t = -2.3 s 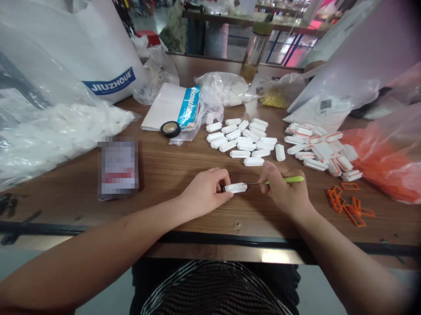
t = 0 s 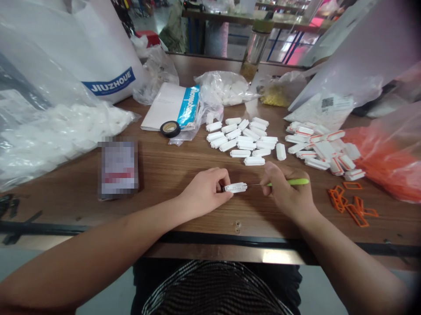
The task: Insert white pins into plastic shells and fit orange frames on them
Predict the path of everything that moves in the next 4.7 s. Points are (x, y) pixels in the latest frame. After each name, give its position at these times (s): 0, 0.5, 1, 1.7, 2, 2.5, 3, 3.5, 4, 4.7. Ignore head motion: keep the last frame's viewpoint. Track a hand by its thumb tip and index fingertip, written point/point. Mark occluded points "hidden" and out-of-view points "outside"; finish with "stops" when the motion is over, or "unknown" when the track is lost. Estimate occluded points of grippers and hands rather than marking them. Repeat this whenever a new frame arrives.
green-handled pick tool: (281, 183) (273, 187) (276, 186) (277, 184) (281, 184) (279, 184) (277, 184) (281, 180) (282, 181) (274, 187)
right hand: (266, 164)/(265, 189) (259, 170)/(262, 194) (260, 168)/(262, 191) (262, 167)/(263, 191) (265, 165)/(265, 190) (264, 166)/(264, 191) (263, 165)/(263, 190) (267, 162)/(266, 187) (268, 162)/(267, 187) (259, 170)/(261, 193)

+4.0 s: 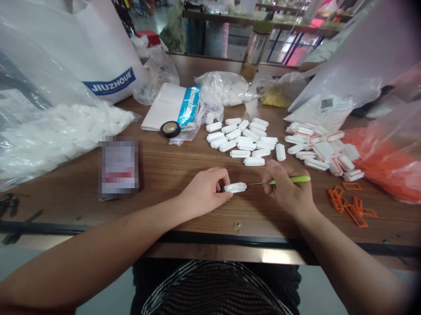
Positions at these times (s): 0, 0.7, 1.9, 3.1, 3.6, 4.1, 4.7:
green-handled pick tool: (282, 181) (274, 187) (277, 180) (274, 182) (276, 180) (277, 183) (272, 182)
left hand: (230, 194)/(227, 191) (230, 194)/(227, 191) (233, 192)/(235, 190) (233, 191)/(234, 190) (233, 192)/(230, 191) stops
right hand: (268, 162)/(266, 187) (259, 170)/(261, 193) (265, 161)/(263, 185) (262, 165)/(260, 188) stops

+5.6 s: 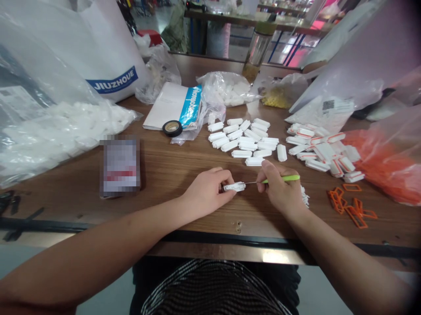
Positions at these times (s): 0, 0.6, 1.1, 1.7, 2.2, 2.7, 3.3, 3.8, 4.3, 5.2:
green-handled pick tool: (273, 180) (278, 177) (273, 179) (278, 181) (281, 180) (278, 180) (284, 182) (276, 183) (277, 183) (280, 181)

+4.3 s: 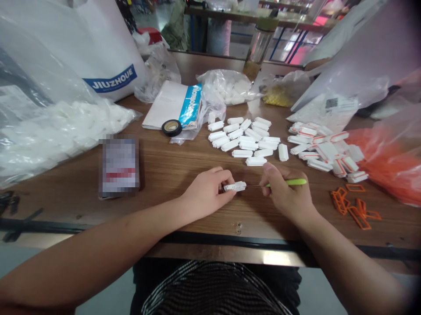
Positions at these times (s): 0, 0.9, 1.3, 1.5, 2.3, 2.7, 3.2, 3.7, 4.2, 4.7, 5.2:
white plastic shell: (235, 186) (235, 187) (234, 187) (230, 183) (229, 166) (233, 166) (250, 181) (245, 182) (245, 182) (249, 182) (248, 179)
green-handled pick tool: (278, 184) (281, 182) (279, 189) (278, 204) (289, 211) (289, 211) (289, 211) hidden hidden hidden hidden
orange plastic frame: (356, 188) (356, 188) (356, 188) (356, 188) (353, 187) (350, 185) (321, 168) (255, 182) (253, 185) (259, 181) (257, 181)
left hand: (234, 192)/(232, 192) (232, 192)/(231, 191) (233, 192)/(234, 186) (232, 188)/(233, 183) (231, 171)/(231, 167) (236, 171)/(235, 162) (256, 187)/(256, 180) (252, 182)/(252, 175) (252, 184)/(252, 175) (251, 189)/(251, 174) (251, 187)/(250, 170)
right hand: (264, 165)/(264, 189) (270, 162)/(267, 186) (263, 187)/(273, 193) (275, 198)/(272, 199) (348, 187)/(350, 193) (350, 188)/(353, 192) (330, 171)/(329, 175) (261, 194)/(257, 194) (258, 203)/(253, 202) (255, 189)/(260, 191) (255, 188)/(255, 178)

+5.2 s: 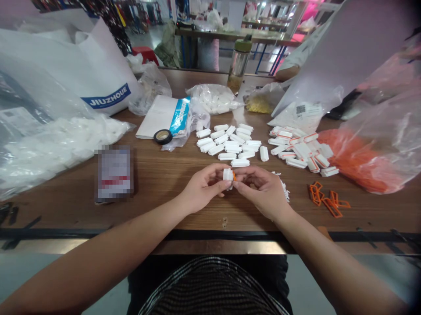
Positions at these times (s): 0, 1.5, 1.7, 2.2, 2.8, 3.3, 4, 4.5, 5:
orange plastic frame: (234, 178) (234, 182) (234, 182) (232, 181) (231, 177) (229, 179) (225, 176) (224, 176) (221, 173)
left hand: (231, 184)/(231, 170) (234, 190)/(235, 174) (235, 190)/(235, 174) (234, 191)/(234, 175) (231, 182)/(232, 172) (230, 180)/(232, 171) (224, 171)/(226, 166) (223, 171)/(226, 167) (220, 166)/(223, 162)
right hand: (234, 184)/(234, 176) (234, 182)/(237, 182) (234, 182)/(236, 181) (232, 183)/(236, 184) (232, 182)/(235, 181) (230, 184)/(230, 180) (229, 184)/(231, 185) (230, 185)/(235, 190) (229, 189)/(230, 181)

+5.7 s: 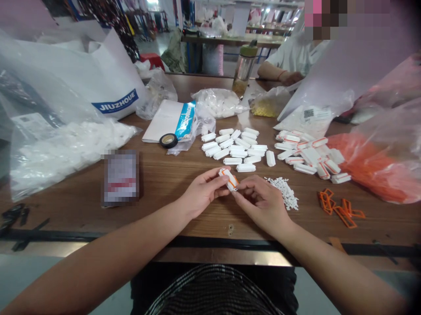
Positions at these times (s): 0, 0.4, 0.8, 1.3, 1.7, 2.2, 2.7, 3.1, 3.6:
white plastic shell: (229, 179) (228, 180) (230, 183) (230, 187) (232, 195) (230, 184) (228, 185) (232, 184) (305, 147)
orange plastic frame: (230, 179) (228, 180) (230, 183) (230, 188) (232, 194) (230, 184) (228, 185) (232, 184) (305, 147)
left hand: (229, 177)/(232, 169) (230, 183)/(232, 170) (232, 187)/(235, 169) (232, 194)/(240, 173) (231, 200)/(245, 177) (231, 189)/(233, 172) (234, 198)/(235, 174) (229, 185)/(235, 173) (220, 169)/(226, 169)
right hand: (236, 194)/(237, 192) (237, 193)/(238, 193) (241, 188)/(241, 191) (238, 191)/(234, 192) (237, 192)/(236, 196) (238, 189)/(232, 185) (236, 193)/(231, 186) (235, 196)/(232, 185) (296, 156)/(303, 155)

